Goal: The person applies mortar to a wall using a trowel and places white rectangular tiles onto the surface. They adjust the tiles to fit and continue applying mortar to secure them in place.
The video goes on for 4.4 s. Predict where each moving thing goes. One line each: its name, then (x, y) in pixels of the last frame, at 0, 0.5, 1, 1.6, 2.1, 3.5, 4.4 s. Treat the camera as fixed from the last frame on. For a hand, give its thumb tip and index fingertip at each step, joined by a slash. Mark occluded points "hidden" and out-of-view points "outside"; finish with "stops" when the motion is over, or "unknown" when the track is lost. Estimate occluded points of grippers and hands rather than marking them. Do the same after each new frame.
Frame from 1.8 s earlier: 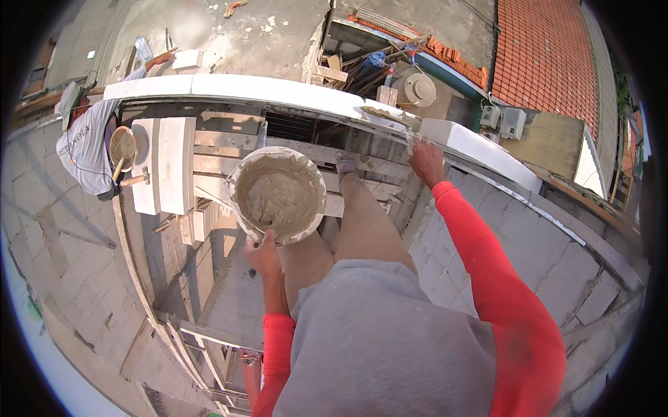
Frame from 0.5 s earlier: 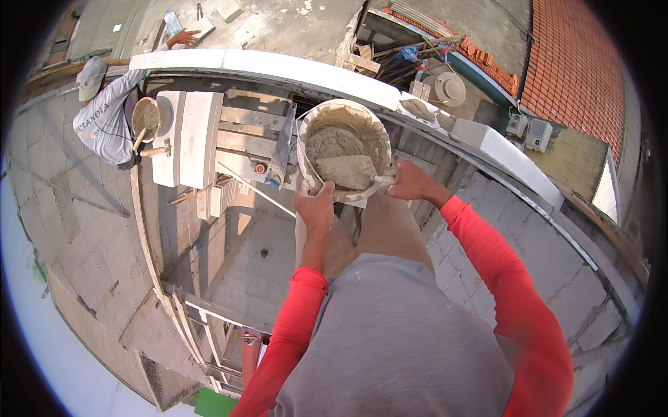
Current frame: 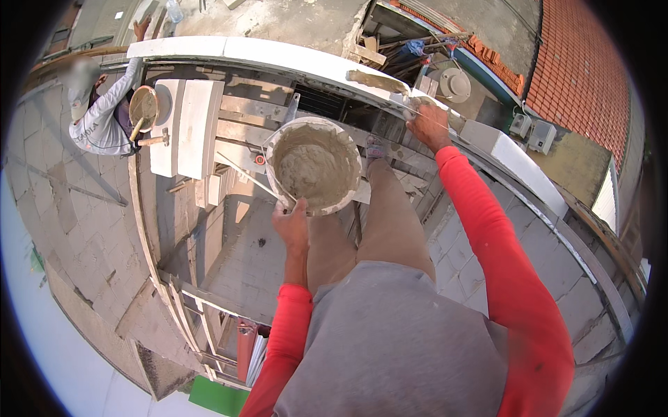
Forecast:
white mortar bucket: (313, 166) (321, 160) (335, 141) (286, 171) (268, 189) (335, 166) (361, 154)
wooden-handled trowel: (388, 87) (413, 116) (350, 171) (304, 61) (304, 63) (433, 148) (366, 179)
left hand: (301, 200)/(293, 192) (308, 191)/(295, 185) (321, 172)/(304, 167) (284, 202)/(277, 198) (268, 218)/(263, 214) (316, 195)/(309, 187) (345, 180)/(324, 174)
right hand: (410, 123)/(420, 115) (427, 152)/(434, 139) (375, 185)/(382, 181) (324, 87)/(333, 78) (318, 93)/(333, 86) (428, 173)/(433, 171) (386, 198)/(391, 192)

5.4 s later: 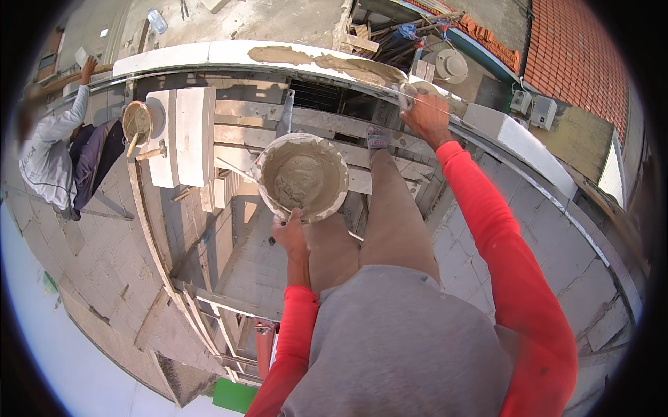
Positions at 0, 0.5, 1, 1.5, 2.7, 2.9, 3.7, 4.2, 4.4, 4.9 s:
white mortar bucket: (302, 177) (341, 147) (360, 150) (334, 163) (341, 155) (345, 149) (358, 151) (278, 185) (269, 197) (305, 176)
wooden-handled trowel: (386, 77) (363, 148) (401, 153) (450, 112) (384, 148) (376, 132) (500, 166) (492, 118) (507, 132) (529, 136)
left hand: (298, 211)/(290, 205) (329, 177)/(310, 174) (345, 180)/(334, 172) (322, 193)/(311, 186) (319, 182)/(303, 179) (330, 179)/(316, 174) (338, 185)/(324, 176) (280, 219)/(271, 215) (274, 227)/(266, 225) (300, 210)/(286, 207)
right hand: (402, 112)/(409, 98) (383, 175)/(388, 171) (425, 176)/(424, 178) (454, 148)/(462, 138) (405, 172)/(405, 168) (393, 167)/(395, 159) (532, 193)/(541, 192) (519, 130)/(525, 134) (538, 155)/(538, 150) (557, 172)/(554, 160)

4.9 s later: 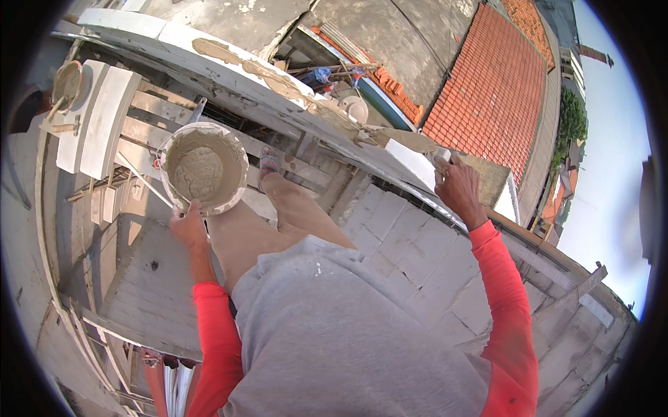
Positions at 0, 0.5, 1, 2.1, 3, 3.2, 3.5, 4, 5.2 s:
white mortar bucket: (204, 169) (239, 167) (243, 168) (245, 161) (234, 157) (245, 153) (246, 145) (188, 162) (163, 134)
wooden-handled trowel: (415, 144) (380, 120) (352, 144) (398, 114) (359, 149) (273, 131) (266, 176) (246, 112) (175, 139)
left hand: (194, 201)/(180, 199) (221, 200)/(199, 198) (225, 199)/(202, 192) (228, 194)/(213, 191) (220, 187)/(207, 183) (228, 183)/(216, 178) (231, 180)/(222, 176) (184, 204)/(177, 197) (164, 154)/(162, 159)
right hand: (442, 172)/(439, 163) (410, 123)/(408, 121) (401, 165)/(387, 147) (428, 122)/(431, 120) (393, 178)/(388, 163) (308, 166)/(310, 154) (278, 194)/(280, 190) (267, 131)/(265, 137) (195, 143)/(203, 138)

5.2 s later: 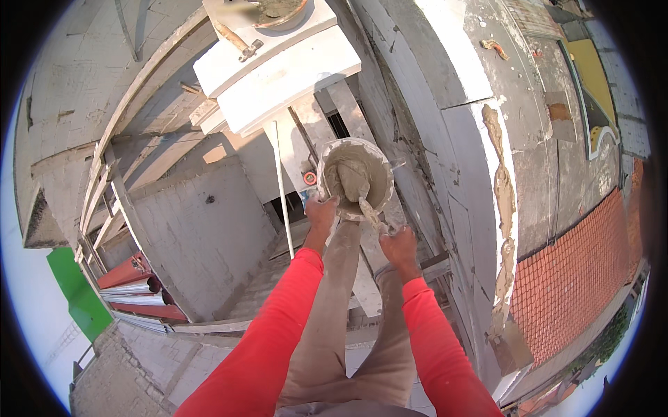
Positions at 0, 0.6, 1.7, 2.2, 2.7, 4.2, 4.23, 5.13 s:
white mortar bucket: (355, 179) (348, 138) stops
wooden-handled trowel: (359, 192) (352, 145) stops
white rectangular block: (288, 80) (288, 80) (298, 82) (284, 82) (304, 75) (581, 360) (586, 354) (533, 290)
left hand: (336, 197)/(328, 195) (309, 161)/(300, 166) (299, 103)/(288, 72) (275, 74)/(267, 60) (272, 110)/(257, 82) unknown
right hand: (384, 234)/(392, 230) (383, 141)/(389, 140) (350, 53)/(357, 53) (419, 212)/(419, 214) (436, 371)/(432, 374) (345, 387)/(341, 386) (340, 385)/(336, 384) (270, 371)/(265, 371)

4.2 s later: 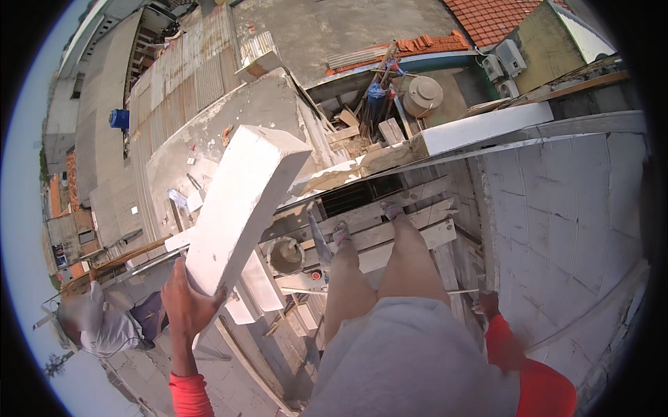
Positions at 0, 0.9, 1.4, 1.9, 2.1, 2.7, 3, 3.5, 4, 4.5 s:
white rectangular block: (243, 206) (303, 179) (341, 174) (366, 162) (373, 160) (371, 156) (366, 154) (349, 162) stops
left hand: (220, 291)/(192, 264) (263, 216)/(253, 190) (300, 206)/(292, 182) (323, 193)/(316, 170) (328, 190)/(321, 166) (328, 191)/(318, 162) (323, 190)/(313, 165) stops
right hand: (479, 294)/(477, 297) (419, 352)/(416, 356) (406, 362)/(402, 365) (401, 362)/(395, 365) (402, 363)/(398, 364) (418, 328)/(413, 329) (378, 216)/(366, 218) (352, 181)/(336, 184) (351, 180)/(332, 186) (350, 179)/(328, 187)

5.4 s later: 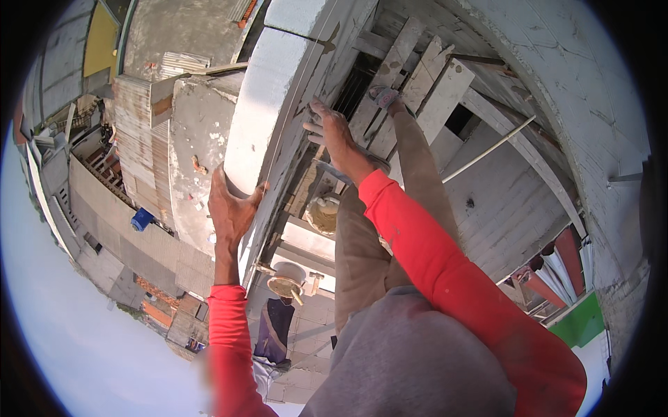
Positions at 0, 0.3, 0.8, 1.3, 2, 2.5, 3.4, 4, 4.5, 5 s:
white rectangular block: (265, 106) (264, 107) (277, 139) (256, 152) (252, 163) (252, 161) (252, 161) (268, 136) (269, 127) (267, 126)
left hand: (261, 186)/(229, 163) (242, 181)/(232, 165) (224, 240)/(216, 243) (227, 239)/(241, 250) (228, 236)/(241, 249) (230, 235)/(242, 245) (228, 231)/(237, 242) (228, 229)/(238, 241) (228, 222)/(239, 236) (224, 221)/(232, 235)
right hand: (316, 103)/(313, 102) (387, 134)/(385, 134) (368, 23)/(363, 7) (288, 34)/(281, 7) (293, 22)/(286, 1) (291, 28)/(277, 5) (292, 25)/(281, 9) (315, 16)/(292, 3) (351, 45)/(309, 29) (496, 194)/(503, 191)

